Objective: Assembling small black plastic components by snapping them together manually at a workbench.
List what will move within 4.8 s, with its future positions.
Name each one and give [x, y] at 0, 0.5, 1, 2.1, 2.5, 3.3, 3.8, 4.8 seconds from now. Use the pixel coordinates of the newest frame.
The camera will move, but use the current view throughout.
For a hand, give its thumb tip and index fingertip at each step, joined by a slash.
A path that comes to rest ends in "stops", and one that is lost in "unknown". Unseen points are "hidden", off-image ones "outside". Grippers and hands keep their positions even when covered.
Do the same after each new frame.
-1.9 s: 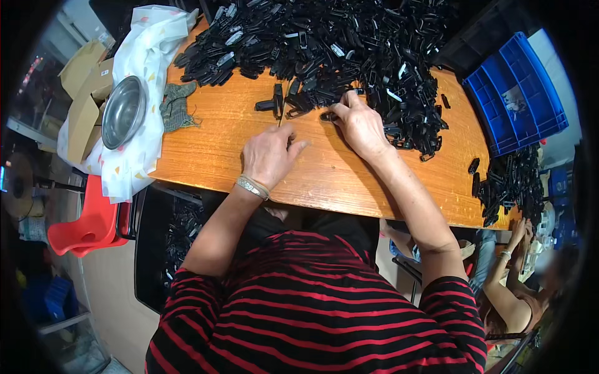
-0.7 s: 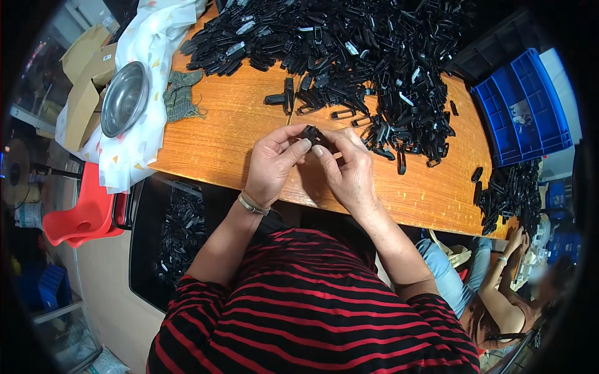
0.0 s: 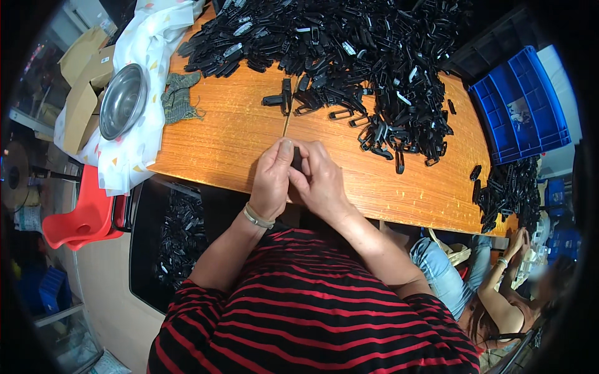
black plastic insert: [271, 100] [271, 100] [272, 101] [280, 105] [279, 106] [262, 138] hidden hidden
black plastic loop frame: [285, 105] [285, 105] [285, 104] [291, 108] [290, 108] [265, 141] hidden hidden
black plastic loop frame: hidden hidden hidden hidden hidden hidden [312, 110] [305, 133]
left hand: [286, 140]/[306, 151] [202, 165]/[203, 155] [272, 104]/[273, 87] [282, 113]/[282, 99] [280, 114]/[279, 100] [253, 119]/[271, 135] [215, 138]/[214, 133] [287, 92]/[278, 88]
right hand: [286, 170]/[296, 144] [299, 130]/[300, 113] [299, 104]/[291, 93] [294, 113]/[287, 97] [294, 116]/[296, 102] [256, 156]/[266, 129] [320, 111]/[319, 101] [308, 135]/[314, 131]

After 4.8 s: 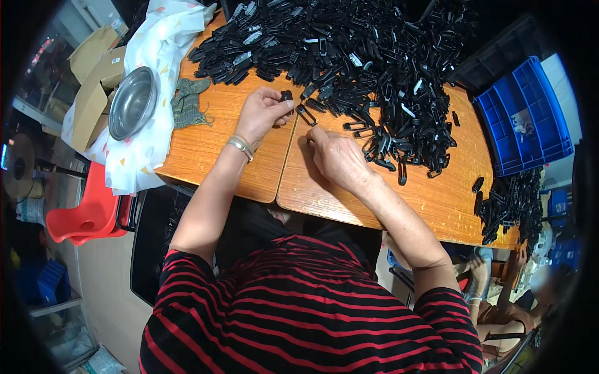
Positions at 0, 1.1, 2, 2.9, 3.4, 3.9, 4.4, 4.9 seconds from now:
black plastic insert: [286, 97] [304, 123] [306, 135] hidden hidden hidden hidden hidden
black plastic loop frame: [310, 142] [315, 126] [312, 139] hidden hidden hidden hidden hidden
black plastic loop frame: [306, 115] [306, 115] [306, 115] [302, 110] [326, 146] stops
black plastic insert: hidden hidden hidden hidden hidden [297, 110] [300, 120] [301, 122]
left hand: [293, 101]/[284, 97] [306, 132]/[310, 120] [310, 137]/[316, 127] [244, 127]/[244, 119] [301, 94]/[315, 90] [290, 107]/[295, 102] [291, 118]/[295, 109] [297, 124]/[299, 113]
right hand: [312, 144]/[318, 141] [315, 135]/[320, 126] [310, 151]/[317, 133] [298, 116]/[304, 108] [314, 148]/[314, 136] [320, 153]/[328, 144] [317, 154]/[324, 146] [319, 150]/[326, 141]

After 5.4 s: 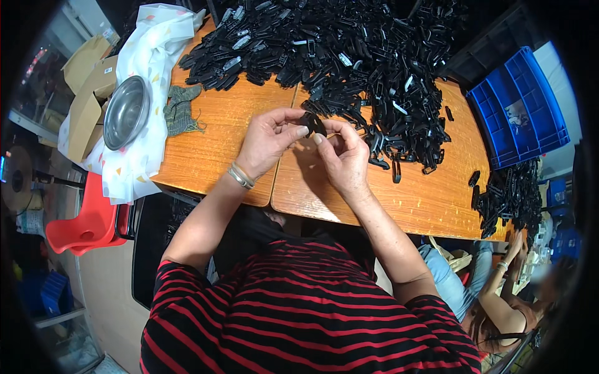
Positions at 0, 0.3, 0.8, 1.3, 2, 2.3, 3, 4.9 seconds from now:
black plastic loop frame: [318, 126] [316, 130] [302, 147] hidden hidden hidden hidden hidden
black plastic insert: [307, 122] [305, 125] [298, 144] hidden hidden hidden hidden hidden
black plastic loop frame: hidden hidden hidden [349, 126] [337, 121] [327, 143] [317, 134] hidden
black plastic insert: hidden hidden hidden hidden hidden [300, 107] [306, 134] hidden
left hand: [304, 131]/[306, 115] [302, 134]/[304, 118] [301, 144]/[309, 139] [211, 186]/[208, 200] [318, 105]/[306, 105] [307, 115]/[292, 109] [302, 135]/[306, 126] [288, 119]/[294, 108]
right hand: [317, 136]/[321, 123] [313, 137]/[317, 126] [300, 157]/[310, 132] [272, 187]/[272, 171] [346, 135]/[344, 128] [332, 144]/[339, 137] [316, 142]/[322, 136] [342, 128]/[345, 111]

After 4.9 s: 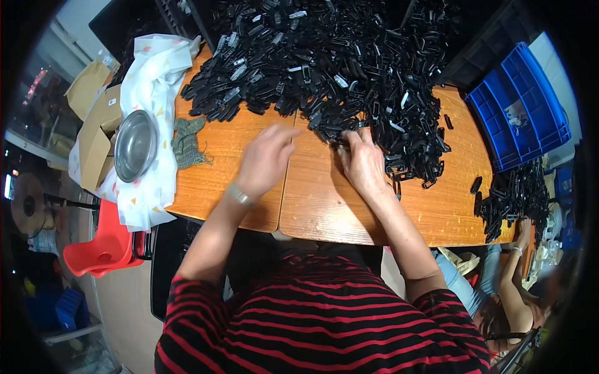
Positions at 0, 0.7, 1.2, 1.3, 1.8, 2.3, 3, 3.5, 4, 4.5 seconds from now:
black plastic loop frame: hidden hidden [318, 187] [316, 185] [321, 189] [326, 175] [313, 192] hidden hidden hidden
black plastic insert: hidden hidden hidden [312, 170] [307, 170] [313, 173] [309, 189] hidden hidden hidden
black plastic loop frame: hidden hidden [335, 162] [335, 162] [335, 162] [335, 162] [335, 162] [335, 162] [319, 163] [303, 163]
black plastic insert: hidden hidden hidden hidden [281, 160] [281, 160] [281, 160] [281, 160] [282, 160] [296, 172]
left hand: [289, 147]/[295, 135] [290, 153]/[300, 142] [314, 162]/[316, 154] [310, 164]/[312, 158] [305, 172]/[298, 167] [312, 179]/[312, 164] [309, 183]/[316, 185] [241, 204]/[245, 218] [278, 167]/[278, 154] [292, 167]/[297, 161]
right hand: [342, 150]/[345, 133] [339, 155]/[342, 143] [340, 187]/[340, 178] [328, 190]/[329, 180] [324, 193]/[330, 184] [327, 183]/[332, 173] [307, 200]/[317, 182] [285, 219]/[288, 200] [332, 170]/[325, 161] [307, 169]/[310, 160]

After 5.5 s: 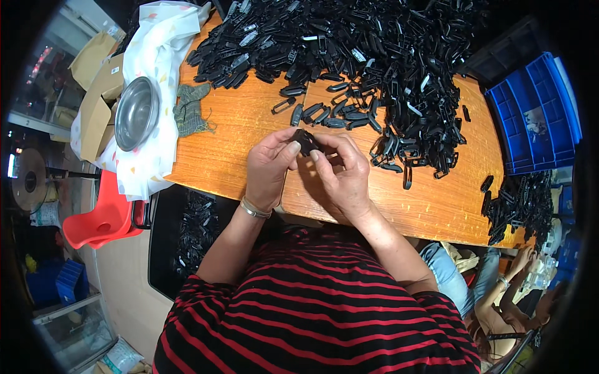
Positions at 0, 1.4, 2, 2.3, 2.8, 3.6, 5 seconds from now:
black plastic insert: hidden hidden [304, 139] [307, 143] [304, 142] [306, 145] [312, 154]
black plastic loop frame: hidden hidden [321, 115] [321, 119] [318, 139] [316, 149] [319, 158]
left hand: [296, 145]/[298, 129] [202, 181]/[201, 175] [303, 142]/[310, 138] [301, 140]/[306, 139] [301, 143]/[305, 134] [302, 148]/[305, 136] [309, 159]/[314, 143]
right hand: [315, 152]/[318, 137] [328, 133]/[331, 120] [313, 139]/[310, 128] [328, 120]/[326, 110] [324, 142]/[327, 134] [315, 153]/[318, 142] [312, 166]/[321, 144]

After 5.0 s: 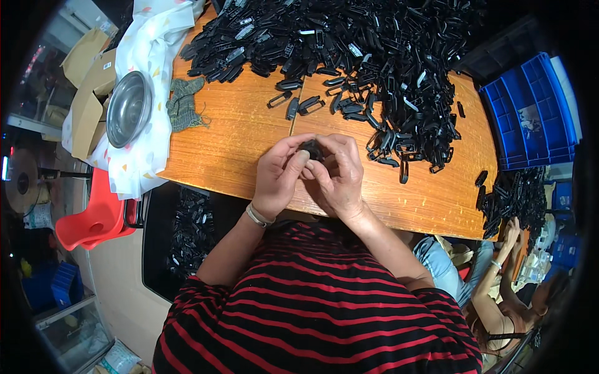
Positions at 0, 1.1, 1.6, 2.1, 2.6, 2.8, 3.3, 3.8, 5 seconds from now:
black plastic insert: [292, 108] [292, 108] [292, 108] [292, 108] [292, 108] [292, 108] [297, 110] [317, 130] [285, 171]
black plastic loop frame: hidden hidden hidden hidden [364, 128] [356, 133] [336, 144] [327, 132] [287, 174]
left hand: [307, 153]/[311, 138] [302, 154]/[307, 139] [304, 156]/[313, 150] [255, 168]/[267, 183] [236, 160]/[236, 154] [284, 118]/[280, 111] [295, 117]/[291, 111] [313, 137]/[317, 123] [279, 149]/[285, 170]
right hand: [309, 160]/[319, 138] [312, 160]/[318, 148] [302, 170]/[319, 141] [300, 200]/[304, 168] [368, 144]/[372, 138] [352, 140]/[364, 136] [335, 152]/[342, 143] [327, 141]/[331, 127] [287, 184]/[296, 159]

